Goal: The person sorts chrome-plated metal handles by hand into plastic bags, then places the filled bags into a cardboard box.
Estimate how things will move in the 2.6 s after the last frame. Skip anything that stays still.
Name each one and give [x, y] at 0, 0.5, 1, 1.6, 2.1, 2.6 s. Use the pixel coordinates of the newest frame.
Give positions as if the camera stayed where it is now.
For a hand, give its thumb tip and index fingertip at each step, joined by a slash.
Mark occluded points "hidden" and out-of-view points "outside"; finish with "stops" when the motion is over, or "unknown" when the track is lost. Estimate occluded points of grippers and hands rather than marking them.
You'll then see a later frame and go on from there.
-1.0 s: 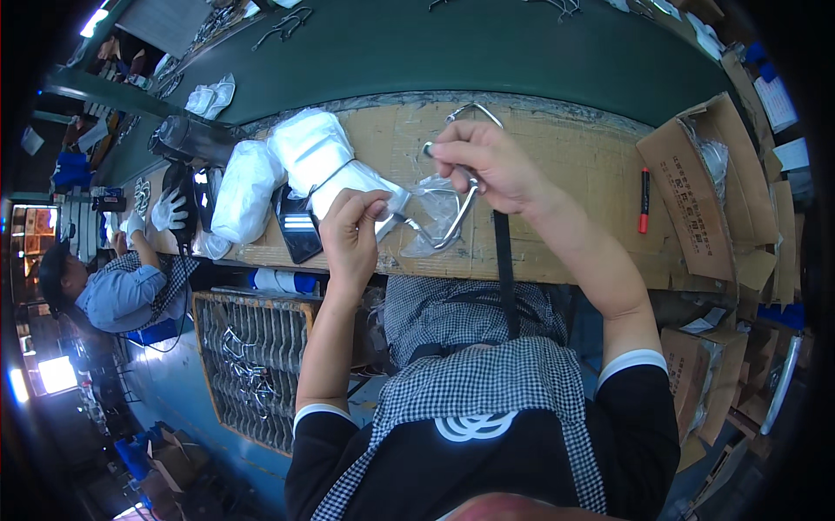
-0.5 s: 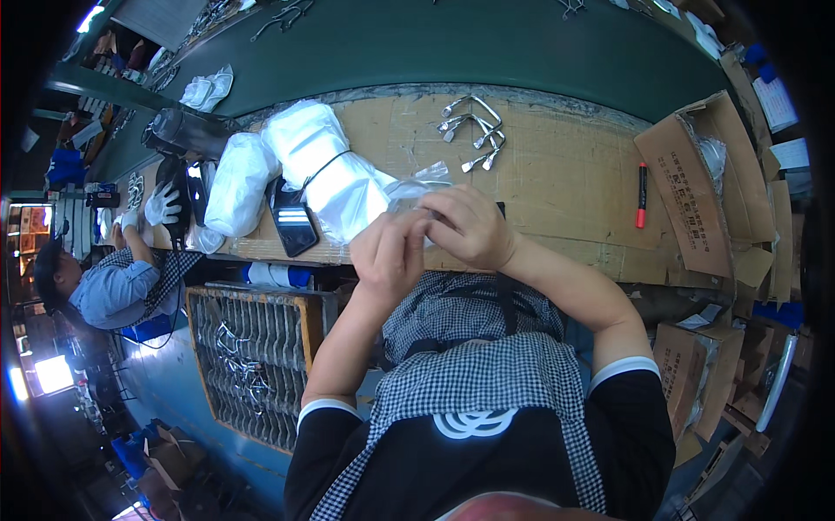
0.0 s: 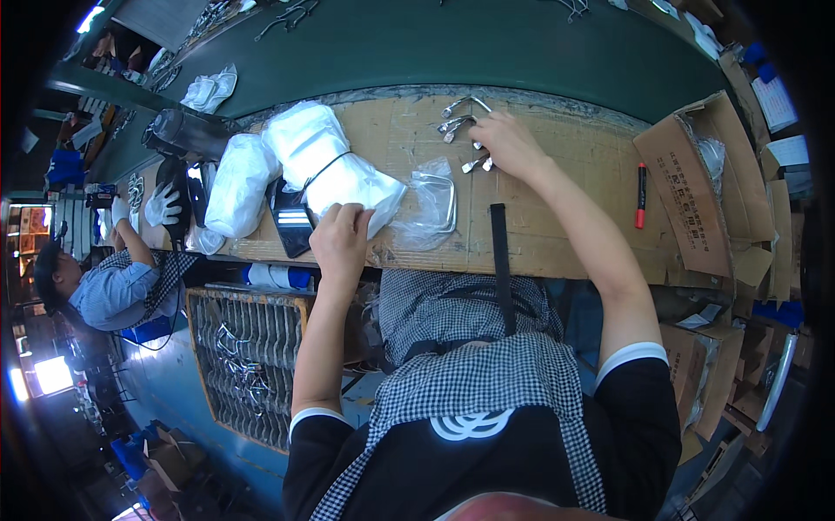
chrome metal handle: [479, 104] [471, 121] [456, 151] [441, 180] [461, 209] hidden
chrome metal handle: [486, 136] [486, 136] [486, 136] [486, 136] [484, 133] [458, 200]
clear plastic bag: [365, 195] [366, 193] [377, 168] [418, 202] [434, 209] [434, 209]
left hand: [364, 211]/[359, 210] [362, 189]/[364, 185] [416, 219]/[415, 220] [377, 236]/[358, 208] [359, 211]/[353, 212] [356, 195]/[347, 195]
right hand: [481, 141]/[472, 135] [477, 118]/[475, 116] [437, 225]/[440, 216] [420, 239]/[420, 227] [473, 163]/[460, 157] [431, 145]/[429, 147]

